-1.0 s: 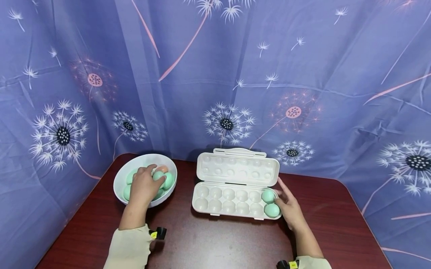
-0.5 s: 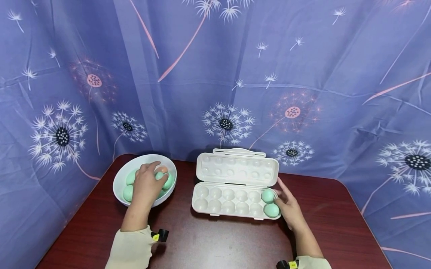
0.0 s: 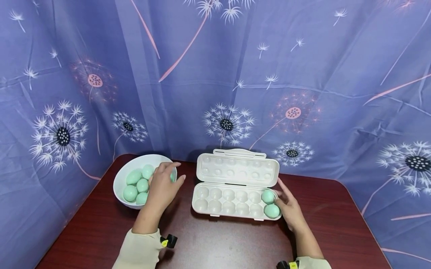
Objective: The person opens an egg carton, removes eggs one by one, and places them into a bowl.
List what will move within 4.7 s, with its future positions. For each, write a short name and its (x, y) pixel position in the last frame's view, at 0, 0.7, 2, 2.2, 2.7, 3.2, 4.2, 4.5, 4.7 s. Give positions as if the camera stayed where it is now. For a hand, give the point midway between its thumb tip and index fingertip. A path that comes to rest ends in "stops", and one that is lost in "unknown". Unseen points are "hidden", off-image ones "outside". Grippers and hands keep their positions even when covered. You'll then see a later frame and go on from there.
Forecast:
left hand: (185, 170) (216, 185) (261, 205) (264, 206) (273, 209) (277, 210) stops

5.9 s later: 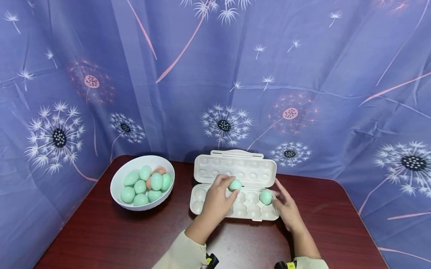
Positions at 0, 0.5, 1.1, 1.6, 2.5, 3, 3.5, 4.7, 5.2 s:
mint green egg: (234, 185) (209, 175) (180, 170) (157, 166) (142, 171) (142, 173) stops
left hand: (240, 184) (213, 174) (183, 167) (159, 163) (143, 167) (144, 170) stops

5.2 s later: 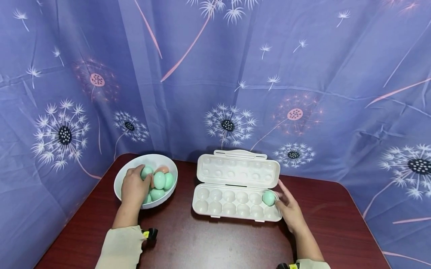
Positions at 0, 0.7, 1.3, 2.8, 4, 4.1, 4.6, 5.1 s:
left hand: (148, 170) (148, 169) (150, 167) (194, 171) (239, 185) (242, 186) (254, 193) (269, 199)

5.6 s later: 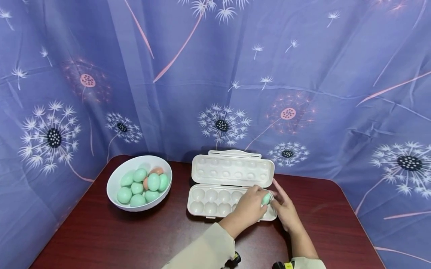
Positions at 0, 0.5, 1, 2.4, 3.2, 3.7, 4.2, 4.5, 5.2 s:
mint green egg: (265, 198) (267, 198) (267, 198) (266, 198) (257, 193) (240, 191) (218, 186) (207, 184) (174, 178)
left hand: (271, 200) (270, 199) (269, 198) (269, 199) (261, 194) (244, 191) (223, 186) (210, 183) (179, 177)

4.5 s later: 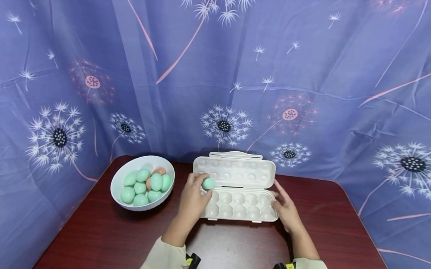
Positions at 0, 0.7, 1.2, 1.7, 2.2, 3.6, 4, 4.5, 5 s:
mint green egg: (209, 184) (177, 178) (155, 178) (144, 180) (143, 183) stops
left hand: (212, 184) (181, 177) (161, 177) (148, 178) (146, 182) stops

